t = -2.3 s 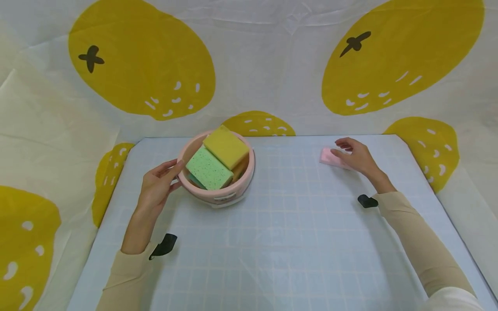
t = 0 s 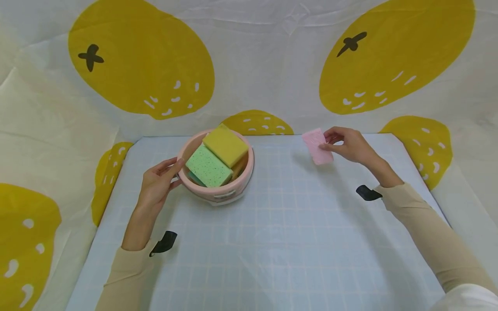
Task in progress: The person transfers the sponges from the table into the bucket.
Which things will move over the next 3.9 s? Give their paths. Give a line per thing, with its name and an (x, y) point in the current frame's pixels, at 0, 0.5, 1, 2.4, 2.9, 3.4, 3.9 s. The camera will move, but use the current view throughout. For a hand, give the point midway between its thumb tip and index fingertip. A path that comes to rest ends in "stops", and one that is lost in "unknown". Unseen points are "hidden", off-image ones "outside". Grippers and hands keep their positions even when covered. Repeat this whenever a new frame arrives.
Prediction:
pink sponge: (317, 147) (306, 143) (288, 142) (229, 151) (216, 157) (208, 161) (203, 165)
right hand: (323, 142) (313, 139) (295, 138) (234, 146) (220, 152) (209, 155) (202, 161)

